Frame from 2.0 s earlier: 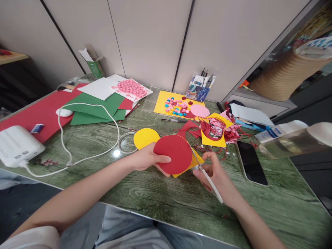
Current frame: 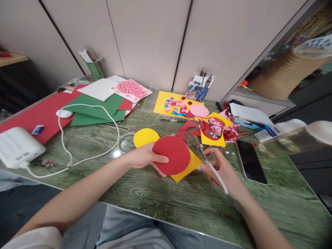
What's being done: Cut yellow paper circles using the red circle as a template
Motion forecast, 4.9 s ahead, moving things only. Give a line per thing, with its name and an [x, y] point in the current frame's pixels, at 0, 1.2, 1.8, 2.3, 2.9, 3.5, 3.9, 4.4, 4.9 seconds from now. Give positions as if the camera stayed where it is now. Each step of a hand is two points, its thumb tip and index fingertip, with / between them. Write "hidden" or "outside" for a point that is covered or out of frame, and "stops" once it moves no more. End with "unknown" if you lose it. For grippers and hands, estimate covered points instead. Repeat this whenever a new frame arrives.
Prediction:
white-handled scissors: [207, 163] [269, 145] [212, 153] [278, 150] [252, 151] [213, 162] [205, 161] [192, 171] [192, 171]
red paper circle: [171, 155] [164, 133] [185, 154] [235, 161] stops
large yellow paper circle: hidden [159, 133] [173, 152] [168, 141] [146, 120] [183, 158] [173, 138] [170, 141] [170, 142]
yellow paper offcut with round hole: [190, 163] [223, 129] stops
left hand: [170, 162]/[177, 150] [165, 139]/[164, 131] [177, 158]/[177, 155] [165, 143]/[163, 133] [142, 116]/[142, 120] [179, 161]/[180, 153] [170, 146]/[170, 140] [173, 151]/[172, 142] [174, 153]/[173, 143]
right hand: [199, 163]/[204, 157] [246, 139]/[258, 140] [194, 159]/[204, 155] [260, 151]/[270, 153] [240, 145]/[245, 146] [194, 164]/[203, 162] [197, 160]/[196, 161] [184, 173]/[186, 177] [184, 173]/[186, 178]

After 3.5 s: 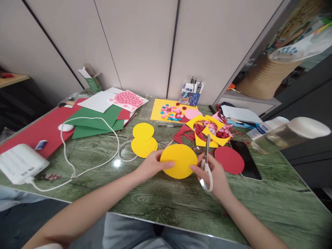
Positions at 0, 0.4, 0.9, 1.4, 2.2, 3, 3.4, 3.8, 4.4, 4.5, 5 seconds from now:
white-handled scissors: [206, 163] [199, 162] [189, 173] [188, 173] [188, 173] stops
large yellow paper circle: [179, 161] [168, 144] [166, 147] [166, 147] [167, 147] [168, 148] [169, 151] stops
left hand: [175, 165]/[176, 157] [166, 151]/[166, 146] [169, 156]/[169, 148] [170, 157]/[169, 149] [170, 157]/[170, 150] [170, 157]/[171, 151] [171, 158]/[172, 152] [170, 158]/[172, 152] [171, 158]/[173, 154] [171, 159]/[174, 155] [169, 157]/[170, 149]
right hand: [190, 166]/[198, 164] [192, 162]/[192, 163] [181, 175]/[183, 179] [181, 175]/[183, 181] [181, 174]/[184, 181] stops

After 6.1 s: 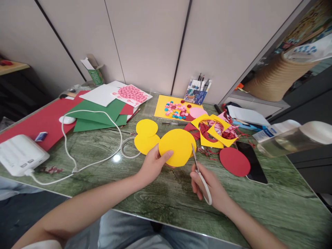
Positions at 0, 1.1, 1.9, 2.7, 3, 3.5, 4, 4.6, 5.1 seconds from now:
left hand: [173, 150]/[173, 146] [172, 151]/[173, 145] [171, 150]/[174, 141] [171, 151]/[175, 145] [168, 150]/[172, 145] [175, 155]/[171, 140] [175, 156]/[172, 140] [173, 159]/[174, 141] [173, 159]/[173, 141]

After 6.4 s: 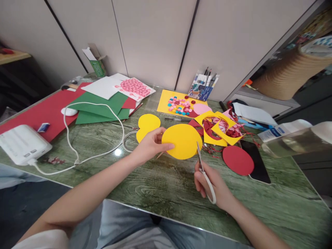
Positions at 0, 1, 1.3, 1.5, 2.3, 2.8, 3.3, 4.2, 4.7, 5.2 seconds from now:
white-handled scissors: [202, 170] [200, 171] [201, 172] [200, 172] [200, 172] [199, 172] [200, 173] [197, 175] [200, 171] [201, 172]
large yellow paper circle: [182, 141] [180, 144] [181, 147] [180, 147] [181, 145] [181, 146] [181, 149] [174, 150] [181, 144] [182, 148]
left hand: [176, 146]/[174, 136] [178, 153]/[177, 137] [178, 157]/[180, 140] [177, 157]/[180, 139] [181, 155]/[177, 138] [180, 156]/[178, 138] [178, 158]/[179, 139] [168, 159]/[173, 136] [182, 154]/[177, 141] [181, 157]/[178, 143]
right hand: [193, 172]/[197, 178] [191, 172]/[194, 178] [192, 172]/[194, 179] [192, 173]/[194, 179] [190, 172]/[193, 179] [191, 174]/[193, 179] [191, 173]/[193, 179] [188, 177]/[193, 183] [192, 172]/[195, 178] [192, 172]/[194, 178]

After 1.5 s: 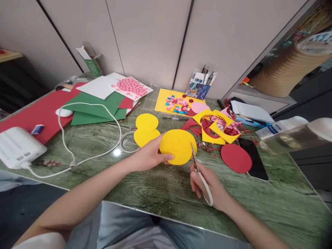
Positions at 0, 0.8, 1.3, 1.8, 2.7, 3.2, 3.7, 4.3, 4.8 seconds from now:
large yellow paper circle: [177, 147] [178, 144] [179, 146] [179, 148] [171, 149] [178, 144] [179, 147] [177, 145] [177, 149]
left hand: [174, 157]/[177, 139] [178, 154]/[174, 137] [177, 156]/[175, 137] [176, 158]/[176, 139] [165, 159]/[170, 136] [179, 153]/[174, 140] [178, 156]/[175, 142] [176, 155]/[174, 139] [174, 158]/[176, 141]

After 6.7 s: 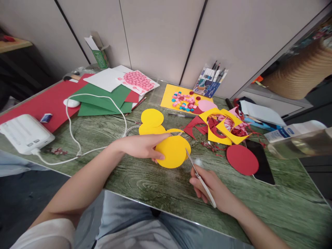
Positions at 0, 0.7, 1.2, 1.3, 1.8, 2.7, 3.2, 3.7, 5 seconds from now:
white-handled scissors: [197, 175] [205, 170] [203, 170] [203, 170] [201, 173] [198, 177] [197, 178] [205, 169] [203, 171]
large yellow paper circle: [172, 151] [185, 145] [183, 144] [182, 144] [179, 149] [173, 155] [171, 158] [186, 142] [182, 146]
left hand: [166, 159]/[177, 145] [186, 156]/[184, 138] [181, 156]/[184, 138] [179, 155]/[182, 137] [174, 159]/[182, 139] [168, 164]/[180, 154] [164, 167]/[180, 155] [186, 154]/[184, 139] [181, 156]/[182, 139]
right hand: [189, 178]/[194, 184] [196, 171]/[198, 177] [195, 171]/[197, 177] [194, 172]/[197, 178] [193, 174]/[197, 182] [190, 179]/[195, 185] [188, 182]/[195, 188] [195, 170]/[200, 177] [195, 172]/[199, 180]

